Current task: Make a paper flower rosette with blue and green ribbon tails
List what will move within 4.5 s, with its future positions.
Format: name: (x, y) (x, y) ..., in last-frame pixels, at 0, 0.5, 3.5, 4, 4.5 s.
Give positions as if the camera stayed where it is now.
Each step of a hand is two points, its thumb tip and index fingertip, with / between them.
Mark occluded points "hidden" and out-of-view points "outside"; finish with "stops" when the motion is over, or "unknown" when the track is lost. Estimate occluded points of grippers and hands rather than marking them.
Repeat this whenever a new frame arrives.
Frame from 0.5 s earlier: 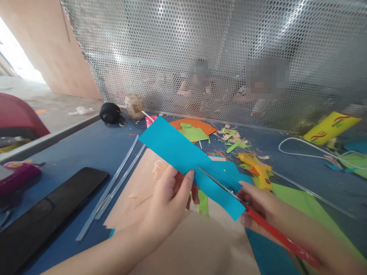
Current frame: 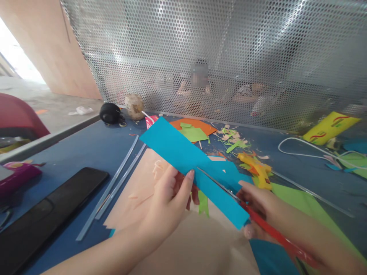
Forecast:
long blue paper strip: (190, 167) (190, 165) (200, 178) (204, 184) (206, 188)
left hand: (195, 171)/(195, 181) (196, 173)/(197, 181) (199, 176)/(200, 189) (195, 174)/(196, 187) (196, 175)/(197, 190)

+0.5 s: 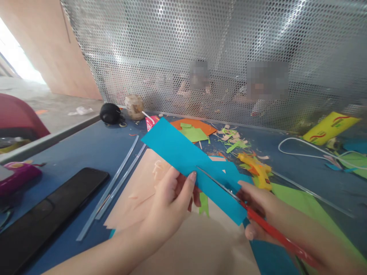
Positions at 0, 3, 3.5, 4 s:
long blue paper strip: (190, 166) (200, 179) (204, 184) (206, 188)
left hand: (196, 173)/(197, 181) (199, 177)/(200, 190) (195, 174)/(196, 188) (196, 175)/(197, 190)

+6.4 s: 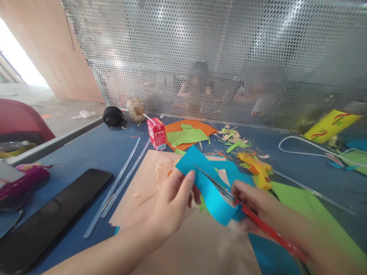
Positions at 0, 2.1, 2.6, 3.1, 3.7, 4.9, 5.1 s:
scissors with red and yellow handles: hidden (249, 206) (240, 176) (231, 180) (242, 180) (238, 182) (237, 182)
long blue paper strip: (209, 196) (180, 216) (174, 249) (176, 262) outside (206, 265) (224, 258)
blue paper strip: hidden (214, 188) (214, 188) (214, 188) (204, 190) (201, 206) (201, 206)
left hand: (195, 172)/(196, 190) (171, 179)/(168, 210) (191, 241)/(172, 258) unknown

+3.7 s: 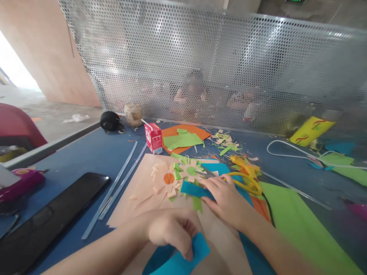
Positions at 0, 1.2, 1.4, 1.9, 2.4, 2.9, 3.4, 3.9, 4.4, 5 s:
scissors with red and yellow handles: (232, 180) (229, 182) (228, 182) (249, 193) stops
long blue paper strip: (175, 264) (199, 254) (214, 246) (208, 188) (193, 173) (194, 178) (204, 232) (206, 224) (201, 221) (197, 216)
blue paper strip: (198, 191) (194, 202) stops
green and peach paper rosette: (190, 170) (190, 170) (190, 170) (190, 170) (190, 170) (190, 170) (190, 170) (199, 172) (201, 172) (198, 151)
left hand: (206, 271)/(192, 259) (201, 258)/(194, 254) (217, 238)/(210, 246) (204, 180)/(200, 195) (170, 156)/(169, 172) (168, 150)/(167, 162) (206, 192)/(202, 198) (185, 172)/(181, 168) (189, 169)/(185, 165) (174, 149)/(166, 147)
right hand: (204, 197)/(197, 184) (225, 183)/(228, 162) (226, 182)/(231, 165) (221, 183)/(212, 184) (212, 188)/(215, 198) (216, 198)/(206, 207) (200, 209)/(199, 209) (207, 183)/(216, 194) (208, 185)/(217, 196) (217, 180)/(222, 193)

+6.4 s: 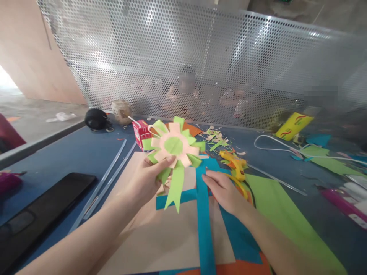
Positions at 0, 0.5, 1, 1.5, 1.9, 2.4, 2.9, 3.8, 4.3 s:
long blue paper strip: (204, 223) (190, 243) (200, 244) (196, 246) (190, 246) (191, 247) (222, 206) (210, 183) (210, 183)
blue paper strip: (185, 197) (185, 197) (185, 197) (185, 197) (185, 197) (185, 197) (185, 197) (183, 211) (193, 220)
green and peach paper rosette: (174, 146) (183, 155) (183, 154) (182, 155) (183, 154) (181, 153) (164, 144) (169, 145) (167, 147)
left hand: (176, 157)/(174, 155) (184, 162)/(183, 165) (186, 164)/(180, 163) (184, 164)/(178, 161) (185, 164)/(178, 161) (183, 162)/(176, 159) (168, 153)/(163, 148) (172, 154)/(168, 148) (170, 155)/(165, 149)
right hand: (201, 175)/(211, 190) (193, 178)/(194, 186) (188, 181)/(185, 186) (185, 185)/(179, 186) (185, 188)/(181, 188) (183, 196)/(180, 189) (202, 176)/(203, 176) (190, 215)/(183, 199) (192, 213)/(187, 200)

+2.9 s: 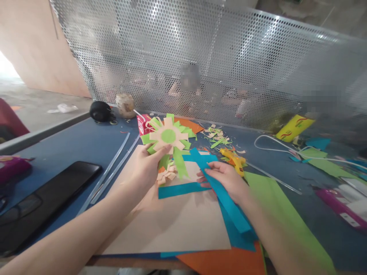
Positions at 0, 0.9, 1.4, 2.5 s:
long blue paper strip: (221, 195) (211, 175) (211, 175) hidden
blue paper strip: (183, 189) (184, 200) (193, 206) (189, 168)
green and peach paper rosette: (169, 137) (174, 138) (171, 139) (160, 133)
right hand: (203, 170)/(204, 170) (190, 205)/(184, 190) (193, 202)/(188, 191) (180, 155)/(176, 152)

